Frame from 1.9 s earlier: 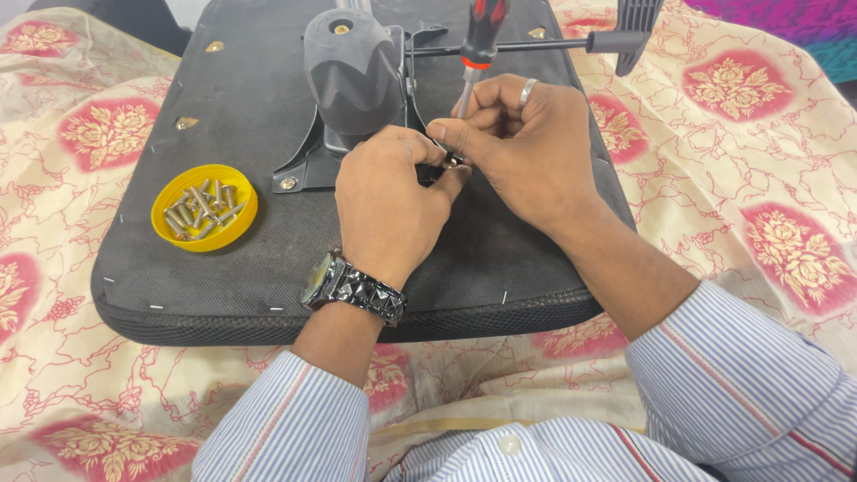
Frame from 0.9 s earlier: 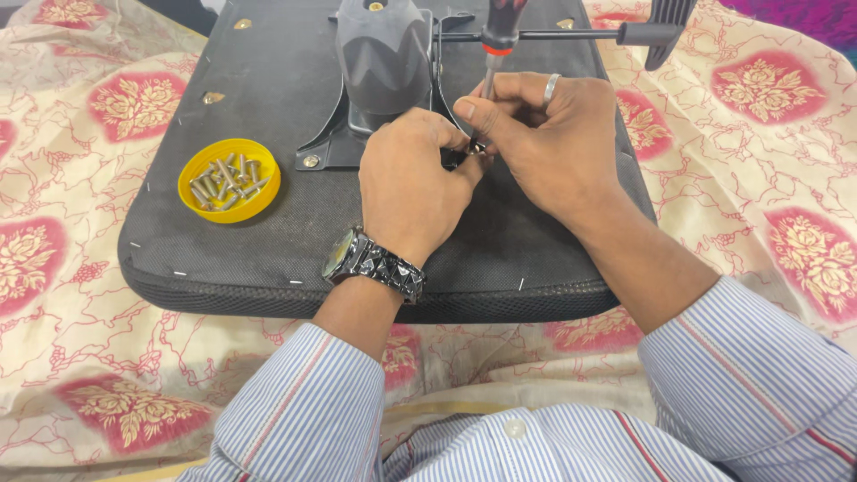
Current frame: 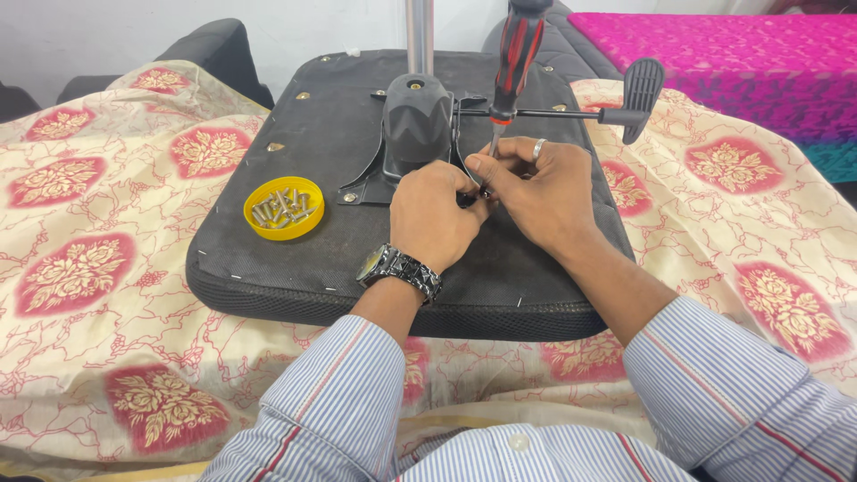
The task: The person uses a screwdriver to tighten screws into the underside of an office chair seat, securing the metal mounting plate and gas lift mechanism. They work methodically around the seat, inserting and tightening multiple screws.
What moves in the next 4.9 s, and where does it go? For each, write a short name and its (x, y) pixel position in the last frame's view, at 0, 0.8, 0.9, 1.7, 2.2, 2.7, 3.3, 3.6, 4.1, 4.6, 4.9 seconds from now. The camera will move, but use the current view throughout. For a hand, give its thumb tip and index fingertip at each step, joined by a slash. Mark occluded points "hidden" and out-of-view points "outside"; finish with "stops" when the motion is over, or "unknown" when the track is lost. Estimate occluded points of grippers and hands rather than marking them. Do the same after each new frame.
red and black screwdriver: (502, 114) (501, 117) (499, 118) (498, 117) (488, 127) (496, 120) (488, 115) (481, 112) (487, 121) stops
right hand: (476, 161)/(481, 160) (478, 166)/(480, 164) (476, 167)/(481, 166) (483, 160)/(483, 155) (475, 161)/(476, 151) (474, 159)/(479, 156) (470, 159)/(473, 154) (474, 155)/(471, 143) (472, 161)/(469, 143) (470, 156)/(469, 154) (471, 156)/(476, 147)

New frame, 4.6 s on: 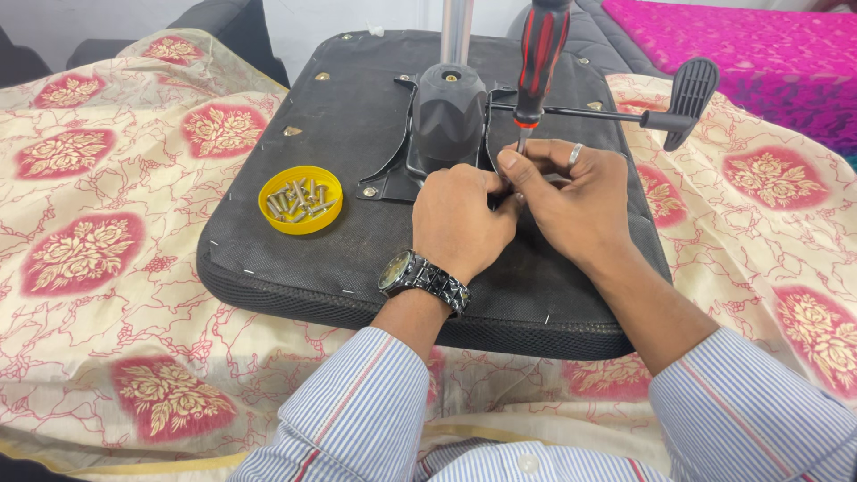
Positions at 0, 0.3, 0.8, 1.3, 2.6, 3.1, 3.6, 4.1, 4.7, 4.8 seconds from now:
red and black screwdriver: (526, 118) (523, 120) (509, 119) (524, 116) (540, 116) (547, 119) (531, 112) (530, 116) (547, 118) (543, 121)
left hand: (519, 198)/(508, 199) (519, 197)/(509, 198) (515, 191)/(507, 196) (519, 194)/(511, 196) (525, 188)/(522, 185) (524, 189)/(519, 189) (526, 187)/(514, 190) (525, 191)/(511, 199) (525, 190)/(523, 182) (527, 193)/(515, 190)
right hand: (509, 160)/(507, 156) (509, 160)/(514, 149) (510, 159)/(506, 139) (509, 160)/(515, 147) (525, 149)/(523, 140) (525, 153)/(521, 140) (515, 154)/(519, 150) (509, 146)/(521, 157) (526, 136)/(517, 137) (522, 142)/(519, 147)

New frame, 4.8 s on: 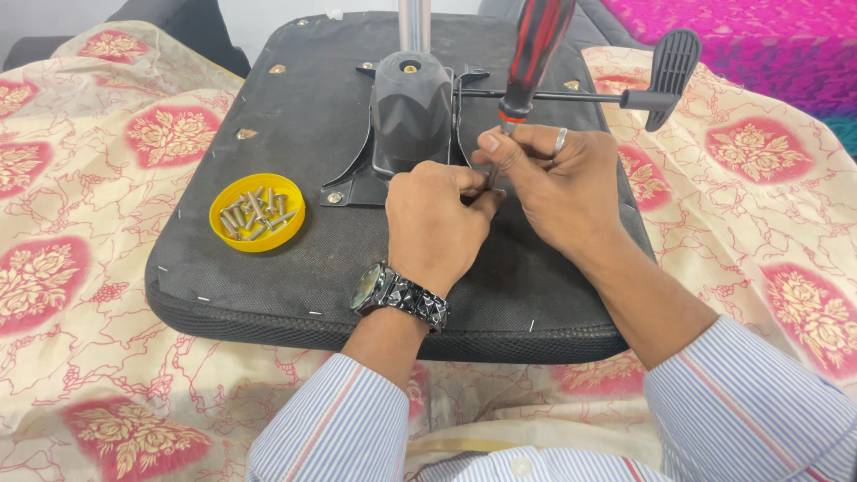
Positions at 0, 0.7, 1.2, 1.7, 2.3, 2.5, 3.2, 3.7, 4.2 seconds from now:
red and black screwdriver: (513, 111) (506, 112) (480, 108) (482, 112) (493, 107) (496, 108) (493, 101) (488, 100) (497, 104)
left hand: (500, 192)/(488, 190) (489, 184)/(481, 193) (483, 177)/(471, 182) (485, 178)/(470, 183) (487, 170)/(472, 174) (488, 172)/(478, 172) (487, 182)/(477, 173) (487, 166)/(475, 172) (489, 168)/(476, 174)
right hand: (490, 137)/(489, 141) (484, 139)/(484, 136) (462, 134)/(463, 120) (469, 144)/(479, 140) (476, 139)/(485, 135) (476, 140)/(483, 133) (472, 136)/(485, 132) (480, 134)/(481, 125) (477, 135)/(475, 125)

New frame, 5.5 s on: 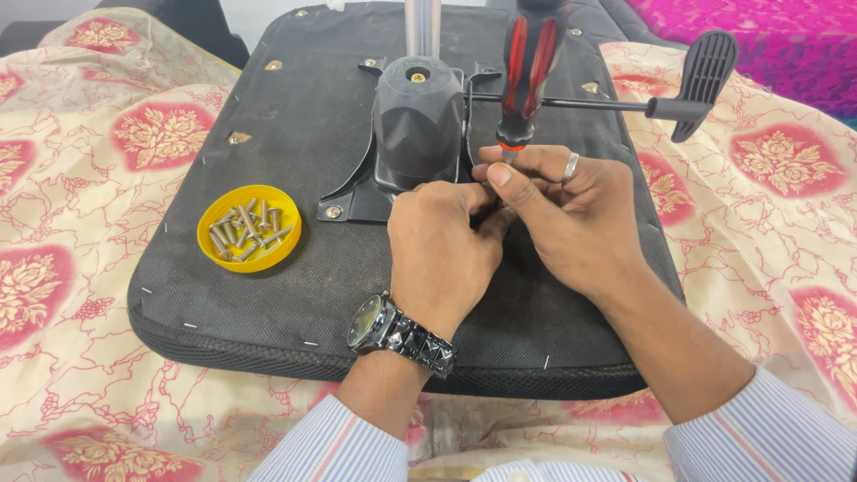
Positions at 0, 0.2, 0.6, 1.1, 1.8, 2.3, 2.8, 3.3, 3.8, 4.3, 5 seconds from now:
red and black screwdriver: (513, 137) (522, 136) (520, 135) (524, 132) (518, 135) (530, 132) (530, 129) (517, 142) (523, 141) (521, 137) (518, 134)
left hand: (511, 205)/(503, 198) (510, 210)/(499, 205) (510, 211)/(496, 209) (513, 199)/(501, 204) (513, 201)/(497, 208) (514, 204)/(504, 203) (511, 199)/(501, 205) (509, 205)/(506, 198) (512, 206)/(498, 206) (513, 205)/(502, 199) (504, 209)/(493, 213)

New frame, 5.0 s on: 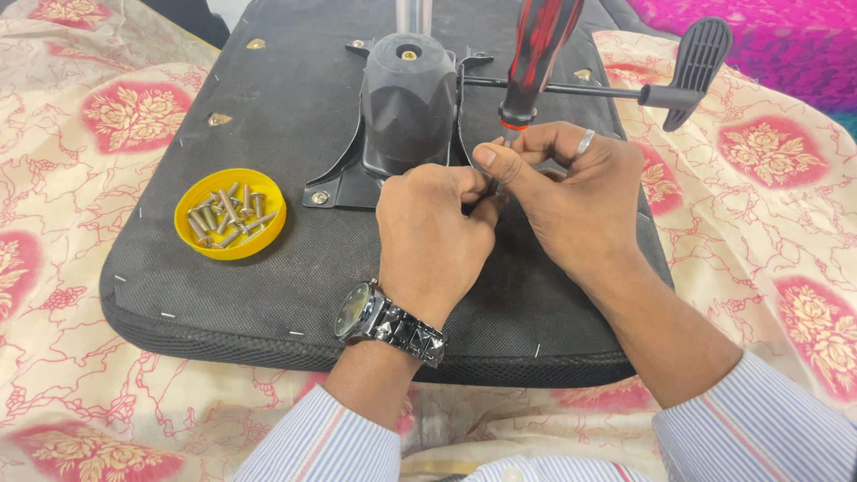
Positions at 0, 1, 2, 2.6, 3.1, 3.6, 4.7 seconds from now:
right hand: (492, 153)/(504, 154) (490, 152)/(498, 151) (514, 118)/(504, 101) (495, 138)/(494, 113) (489, 121)/(499, 99) (515, 117)/(520, 90) (497, 115)/(490, 96)

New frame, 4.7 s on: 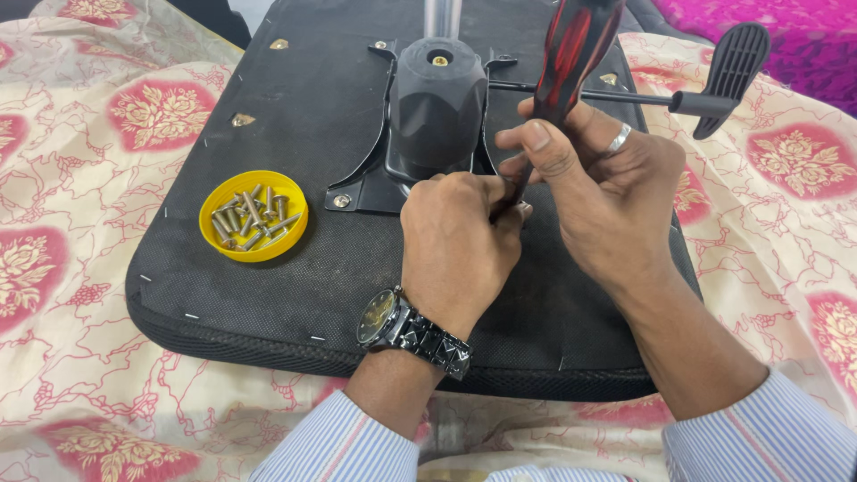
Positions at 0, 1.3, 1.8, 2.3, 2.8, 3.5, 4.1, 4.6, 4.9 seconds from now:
red and black screwdriver: (548, 116) (565, 112) (552, 106) (563, 115) (588, 126) (563, 116) (633, 148) (632, 154) (631, 157)
left hand: (525, 204)/(513, 207) (531, 205)/(519, 204) (530, 206)/(518, 202) (532, 204)/(523, 197) (537, 208)/(529, 197) (533, 212)/(525, 197) (532, 222)/(530, 220) (506, 170)/(490, 176) (169, 153)/(131, 128)
right hand: (530, 124)/(522, 104) (543, 112)/(561, 68) (545, 123)/(552, 74) (540, 113)/(589, 32) (564, 119)/(611, 38) (535, 108)/(569, 50) (595, 145)/(603, 145) (597, 155)/(600, 170) (594, 158)/(595, 169)

